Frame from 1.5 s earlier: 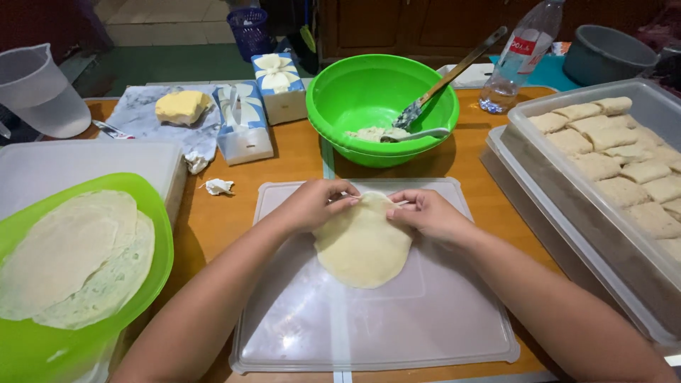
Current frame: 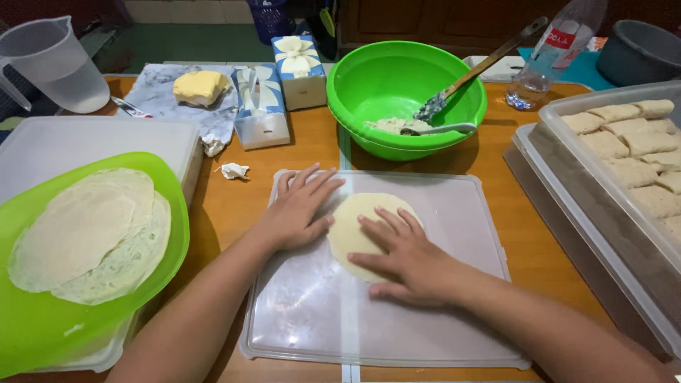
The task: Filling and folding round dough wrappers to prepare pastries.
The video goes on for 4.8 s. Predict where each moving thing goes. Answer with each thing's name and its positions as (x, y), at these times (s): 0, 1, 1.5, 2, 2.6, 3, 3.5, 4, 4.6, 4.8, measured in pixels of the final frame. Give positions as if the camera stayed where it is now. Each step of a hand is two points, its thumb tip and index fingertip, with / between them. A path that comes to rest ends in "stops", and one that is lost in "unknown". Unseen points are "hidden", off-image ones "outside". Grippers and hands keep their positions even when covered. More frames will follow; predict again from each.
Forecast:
small pale spoon: (438, 130) (438, 130) (438, 130) (438, 130) (438, 130) (438, 130) (438, 130) (424, 132) (418, 131) (417, 130)
left hand: (333, 221)/(340, 181) (322, 223)/(311, 229) (328, 228)/(319, 229) (328, 226)/(319, 218) (345, 219)/(331, 182) (336, 199)/(316, 163) (327, 195)/(319, 173) (334, 171)/(353, 136) (335, 179)/(347, 135) (335, 178)/(347, 134)
right hand: (371, 289)/(354, 250) (373, 272)/(364, 245) (374, 271)/(366, 244) (374, 270)/(365, 244) (387, 237)/(395, 203) (414, 212)/(423, 194) (423, 206)/(421, 191) (429, 129)/(430, 117) (430, 131)/(427, 126) (432, 127)/(429, 124)

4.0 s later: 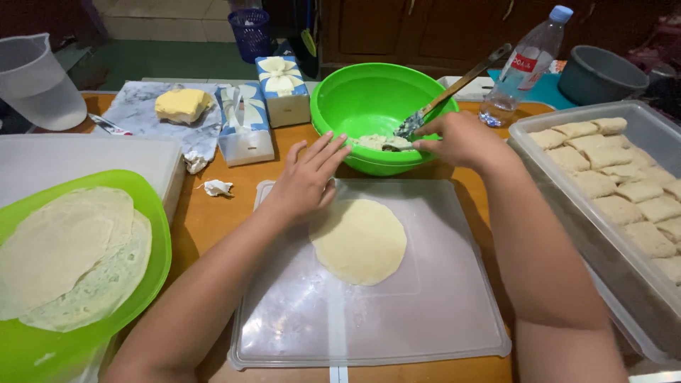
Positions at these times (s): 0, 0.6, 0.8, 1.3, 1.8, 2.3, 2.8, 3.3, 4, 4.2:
small pale spoon: (413, 146) (405, 144) (405, 143) (403, 148) (395, 131) (401, 121) (386, 227) (389, 235) (397, 220) (397, 221)
right hand: (418, 143)/(418, 131) (418, 145)/(415, 140) (420, 141)/(416, 138) (416, 144)/(400, 141) (419, 128)/(409, 128) (430, 126)/(423, 120) (412, 217)/(403, 211) (418, 228)/(411, 224) (422, 219)/(416, 213) (423, 221)/(419, 214)

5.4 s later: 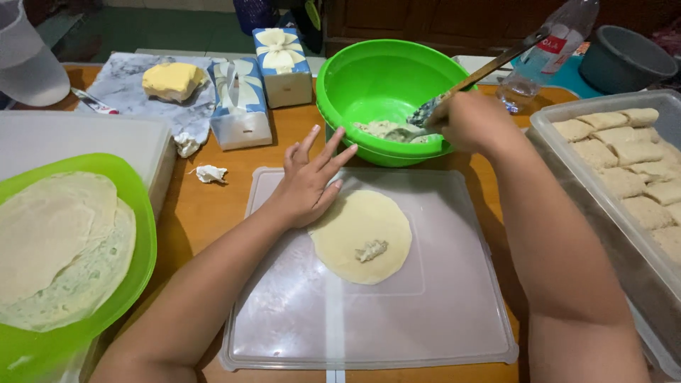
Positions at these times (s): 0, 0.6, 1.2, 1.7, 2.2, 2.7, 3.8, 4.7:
small pale spoon: (417, 134) (420, 140) (415, 119) (428, 110) (391, 226) (395, 224) (399, 226) (414, 134)
left hand: (337, 183)/(352, 146) (335, 186)/(357, 149) (335, 187)/(356, 149) (334, 187)/(356, 148) (335, 185)/(356, 147) (335, 185)/(356, 147) (336, 185)/(357, 147) (329, 177)/(331, 139)
right hand: (443, 128)/(431, 119) (435, 142)/(423, 136) (440, 121)/(432, 116) (464, 112)/(451, 109) (418, 222)/(404, 213) (426, 222)/(409, 213) (428, 220)/(412, 212) (440, 128)/(443, 118)

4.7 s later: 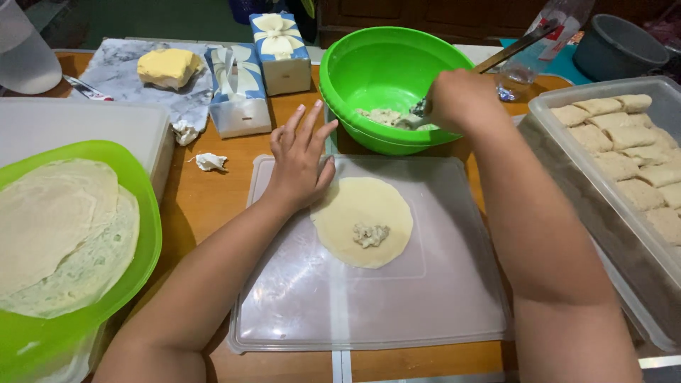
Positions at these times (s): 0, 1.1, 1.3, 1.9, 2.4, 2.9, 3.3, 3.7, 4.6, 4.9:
small pale spoon: (415, 121) (435, 124) stops
right hand: (441, 115)/(443, 105) (402, 217)/(367, 218) (387, 224)/(352, 223) (373, 253)/(364, 235) (390, 235)/(363, 226) (375, 257)/(363, 235) (358, 248)/(356, 230) (394, 238)/(368, 229) (405, 244)/(383, 234) (407, 237)/(390, 226)

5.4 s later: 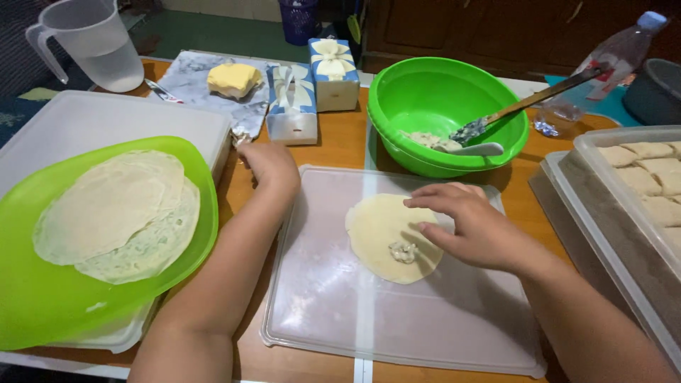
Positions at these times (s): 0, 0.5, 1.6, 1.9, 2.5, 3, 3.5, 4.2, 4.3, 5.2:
crumpled white tissue: (321, 163) (417, 159) (446, 143) (453, 149) (436, 164) (446, 165) (449, 162) (437, 154) (432, 140) (443, 132)
left hand: (271, 165)/(266, 165) (402, 167)/(412, 167) (434, 155)/(434, 145) (429, 150)/(433, 147) (419, 156)/(414, 135) (422, 171)/(438, 129) (426, 159)/(423, 165) (417, 145)/(420, 145) (412, 139)/(409, 137) (391, 135)/(380, 135)
right hand: (421, 228)/(408, 204) (420, 205)/(420, 140) (449, 165)/(463, 155) (437, 176)/(465, 169) (441, 166)/(435, 123) (458, 151)/(454, 125) (451, 175)/(449, 121) (452, 169)/(467, 109) (451, 167)/(460, 128) (465, 137)/(461, 137)

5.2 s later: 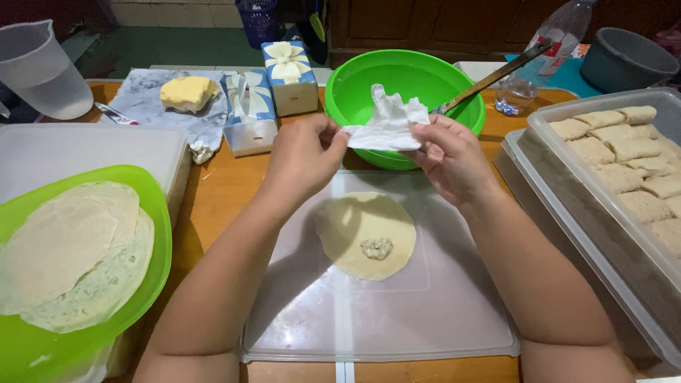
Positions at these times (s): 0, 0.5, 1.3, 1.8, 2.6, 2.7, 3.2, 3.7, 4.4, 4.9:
crumpled white tissue: (388, 123) (381, 144) (377, 164) (386, 158) (376, 160) (377, 160) (371, 170) (374, 161) (362, 156) (372, 159)
left hand: (345, 132)/(334, 133) (380, 156)/(372, 128) (368, 167)/(379, 148) (378, 165)/(389, 149) (370, 161)/(367, 156) (367, 162)/(369, 155) (375, 160)/(385, 156) (376, 153)/(376, 157) (365, 128)/(372, 151) (372, 135)/(365, 160)
right hand: (419, 125)/(416, 126) (396, 147)/(387, 127) (394, 162)/(393, 151) (397, 156)/(392, 153) (387, 167)/(379, 161) (390, 163)/(382, 156) (385, 163)/(390, 155) (383, 166)/(388, 157) (379, 163)/(375, 162) (372, 169)/(376, 153)

